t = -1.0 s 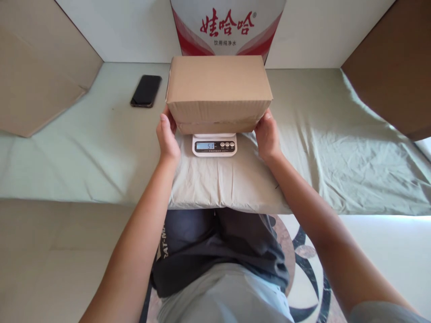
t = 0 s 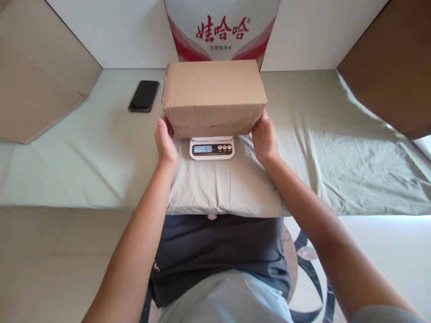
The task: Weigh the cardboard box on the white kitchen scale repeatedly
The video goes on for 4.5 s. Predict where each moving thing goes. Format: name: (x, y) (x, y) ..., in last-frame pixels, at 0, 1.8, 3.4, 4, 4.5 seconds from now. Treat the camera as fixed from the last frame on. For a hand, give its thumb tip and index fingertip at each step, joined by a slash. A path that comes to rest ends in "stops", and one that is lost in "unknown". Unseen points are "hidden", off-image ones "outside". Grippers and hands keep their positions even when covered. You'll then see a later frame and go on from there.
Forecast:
small brown cardboard box: (213, 99) hidden (211, 38) (213, 73) (209, 54)

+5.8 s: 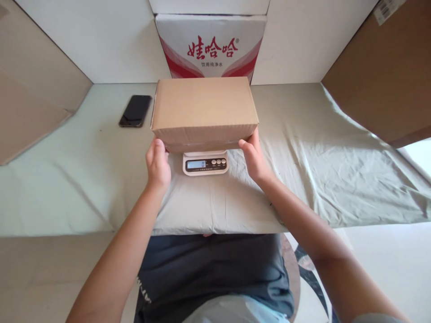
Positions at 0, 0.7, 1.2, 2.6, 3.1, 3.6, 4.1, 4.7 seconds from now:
left hand: (157, 139)/(168, 133) (154, 138)/(167, 129) (132, 135)/(144, 122) (139, 131)/(158, 122) (148, 131)/(166, 136) (147, 130)/(166, 138) (147, 132)/(166, 138) (151, 132)/(169, 137)
right hand: (238, 140)/(239, 110) (246, 135)/(252, 107) (259, 126)/(258, 111) (257, 125)/(252, 114) (255, 124)/(248, 113) (251, 124)/(243, 112) (248, 126)/(239, 116) (261, 121)/(240, 111)

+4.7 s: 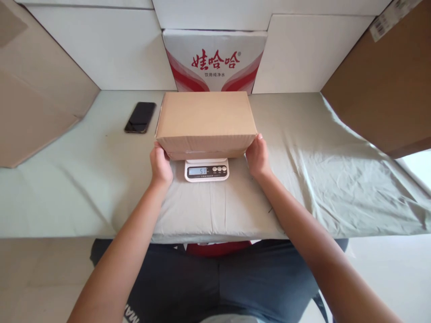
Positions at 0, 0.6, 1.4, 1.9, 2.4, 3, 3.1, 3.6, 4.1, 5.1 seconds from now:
small brown cardboard box: (206, 126) (207, 127) (206, 82) (206, 99) (206, 102) (206, 102) (206, 102) (206, 102) (201, 87) (203, 123)
left hand: (155, 140)/(172, 144) (152, 143)/(171, 139) (146, 89)/(169, 96) (165, 104)/(178, 106) stops
right hand: (260, 131)/(240, 121) (264, 135)/(243, 119) (265, 84)/(234, 79) (244, 99)/(232, 96) (247, 99)/(231, 95) (255, 104)/(229, 104) (256, 105)/(230, 106) (242, 102)/(231, 100) (245, 88)/(229, 81) (237, 143)/(239, 116)

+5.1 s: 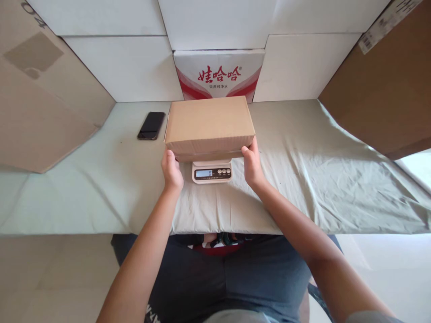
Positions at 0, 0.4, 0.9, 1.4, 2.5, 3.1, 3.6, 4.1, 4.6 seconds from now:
left hand: (168, 150)/(179, 141) (168, 150)/(178, 140) (169, 150)/(179, 140) (169, 150)/(179, 141) (160, 147)/(167, 131) (157, 145)/(170, 134) (154, 144)/(167, 131) (151, 144)/(171, 133) (153, 154)/(169, 137)
right hand: (241, 146)/(241, 123) (241, 147)/(241, 125) (240, 147)/(242, 125) (241, 148)/(243, 126) (257, 138)/(254, 129) (256, 137)/(252, 129) (256, 136)/(251, 129) (256, 135)/(251, 128) (259, 141)/(253, 127)

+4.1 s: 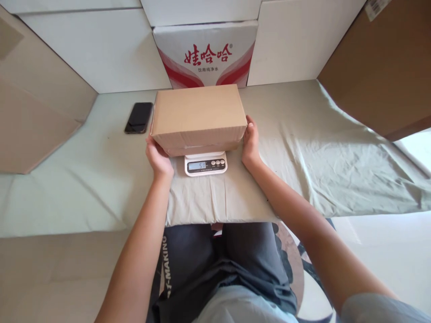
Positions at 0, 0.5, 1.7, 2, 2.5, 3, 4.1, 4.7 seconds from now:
small brown cardboard box: (198, 121) (198, 121) (199, 120) (199, 120) (197, 82) (201, 93) (201, 96) (200, 96)
left hand: (137, 138)/(159, 124) (138, 148)/(157, 129) (151, 147)/(160, 129) (152, 145)/(165, 130) (129, 104)/(159, 97) (153, 101)/(174, 99) (157, 103)/(173, 102) unknown
right hand: (250, 122)/(245, 114) (251, 128)/(246, 113) (248, 129)/(239, 109) (245, 131)/(237, 112) (249, 96)/(236, 71) (232, 96)/(228, 88) (231, 99)/(227, 94) (223, 104)/(219, 100)

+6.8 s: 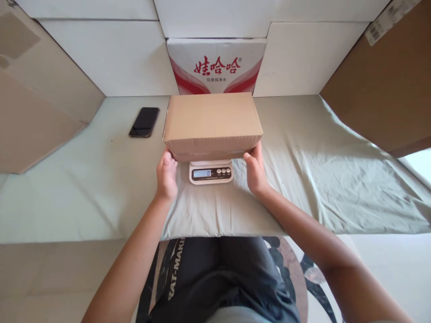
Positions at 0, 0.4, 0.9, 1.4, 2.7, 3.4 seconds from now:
left hand: (163, 157)/(181, 141) (163, 156)/(181, 141) (164, 155)/(180, 139) (156, 154)/(172, 136) (152, 153)/(166, 131) (152, 152)/(167, 132)
right hand: (243, 153)/(244, 131) (243, 153)/(245, 129) (242, 153)/(244, 130) (252, 146)/(251, 125) (257, 140)/(252, 129) (256, 139)/(251, 131)

